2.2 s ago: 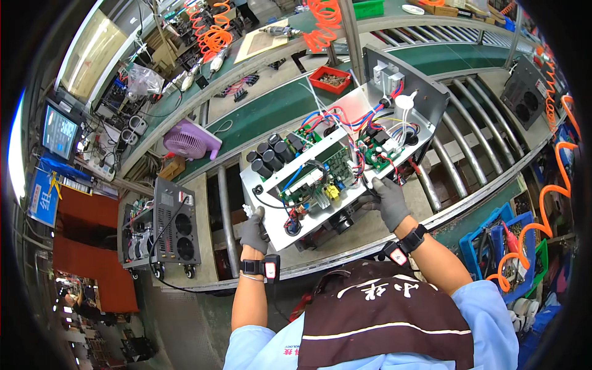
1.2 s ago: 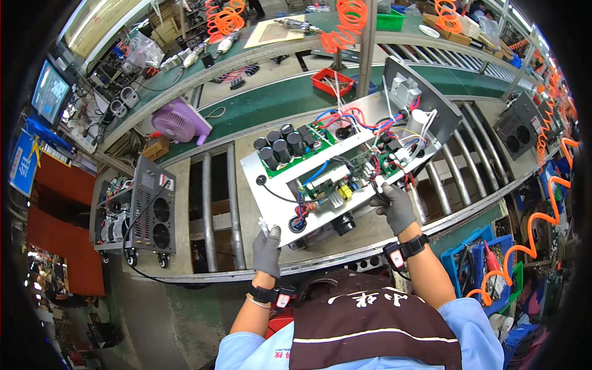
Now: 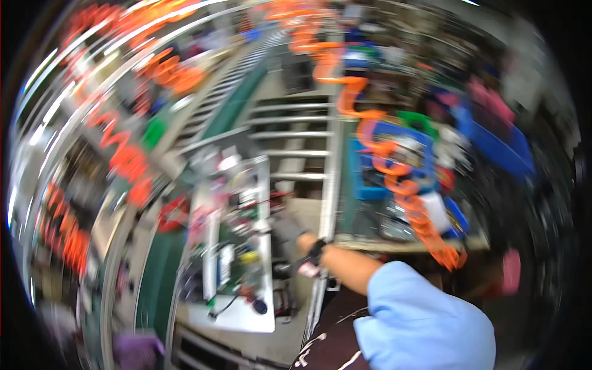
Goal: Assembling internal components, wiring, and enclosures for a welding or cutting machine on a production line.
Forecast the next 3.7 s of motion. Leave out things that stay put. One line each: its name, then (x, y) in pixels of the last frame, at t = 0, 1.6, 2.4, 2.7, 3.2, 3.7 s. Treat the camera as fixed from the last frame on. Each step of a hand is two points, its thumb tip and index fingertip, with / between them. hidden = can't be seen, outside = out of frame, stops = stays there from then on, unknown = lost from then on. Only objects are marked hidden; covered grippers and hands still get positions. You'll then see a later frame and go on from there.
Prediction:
open welding machine chassis: (229, 240) (233, 248) (223, 256) (228, 256) (232, 239) (232, 239)
left hand: outside (191, 304)/(191, 300) (233, 327)/(243, 328) (229, 320)/(236, 320) (301, 323)/(300, 321) (384, 194)/(389, 199)
right hand: (270, 221)/(274, 218) (270, 244)/(270, 238) (252, 224)/(244, 219) (269, 210)/(263, 203) (371, 253)/(364, 252) (463, 213)/(455, 210)

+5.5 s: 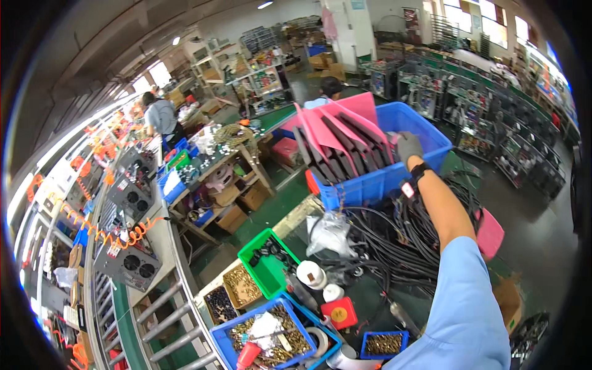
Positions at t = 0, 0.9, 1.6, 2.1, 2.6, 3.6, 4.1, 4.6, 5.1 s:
grey and red front control panel: (393, 148) (387, 110) (399, 131) (141, 360) outside hidden hidden hidden hidden
left hand: (236, 357)/(226, 352) outside outside unknown
right hand: (399, 136)/(400, 134) (399, 123)/(408, 125) (553, 178)/(527, 148) unknown

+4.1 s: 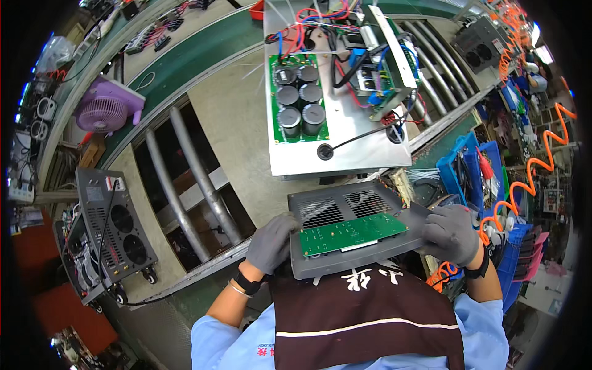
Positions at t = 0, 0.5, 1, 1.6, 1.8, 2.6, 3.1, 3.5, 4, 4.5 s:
grey and red front control panel: (352, 229) (350, 220) (357, 199) (369, 201) (367, 204) (376, 171) (385, 146) (369, 148) (363, 142) (369, 140)
left hand: (294, 239)/(298, 227) (285, 225)/(289, 211) (282, 214)/(284, 201) (283, 218)/(282, 208) (283, 219)/(282, 208) (282, 207)/(278, 196) (280, 198)/(251, 172) (285, 189)/(269, 166) (284, 185)/(272, 154) (315, 172)/(290, 125)
right hand: (421, 253)/(429, 239) (425, 251)/(436, 236) (423, 226)/(429, 210) (447, 222)/(434, 182) (434, 180)/(406, 176) (481, 173)/(417, 139) (421, 157)/(425, 113) (390, 167)/(401, 142) (379, 162)/(394, 151) (410, 151)/(409, 140)

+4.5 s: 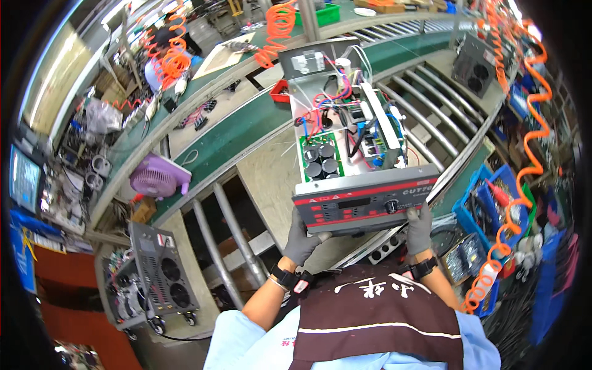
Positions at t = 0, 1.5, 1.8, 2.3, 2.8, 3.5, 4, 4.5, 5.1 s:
grey and red front control panel: (363, 205) (403, 193) (407, 193) (397, 188) (399, 178) stops
left hand: (330, 235)/(308, 199) (346, 206)/(332, 182) (344, 209)/(321, 179) (333, 211)/(309, 179) (338, 236)/(334, 231) (498, 207)/(498, 204) (489, 155)/(492, 154) (479, 161)/(482, 161) (496, 146)/(497, 146)
right hand: (410, 205)/(413, 194) (406, 198)/(421, 178) (408, 199)/(424, 176) (394, 204)/(422, 183) (405, 243)/(418, 215) (498, 319)/(500, 316) (506, 316)/(509, 316) (483, 329)/(482, 332) (469, 323)/(483, 327)

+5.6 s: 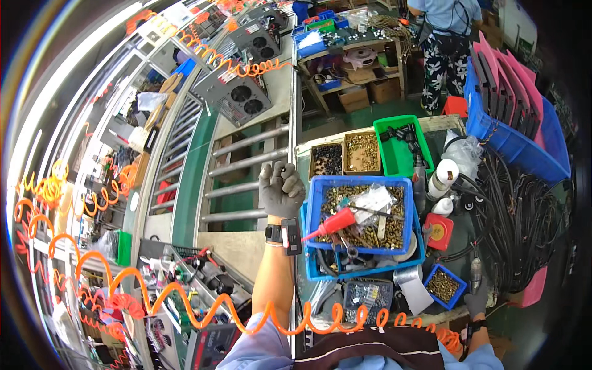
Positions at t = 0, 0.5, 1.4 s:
pneumatic screwdriver: (475, 276) (478, 315) outside
left hand: (265, 167)/(277, 165) (295, 293)/(307, 291) (262, 363)/(269, 362)
right hand: (468, 297)/(484, 277) (466, 329)/(471, 315) outside/(318, 367)

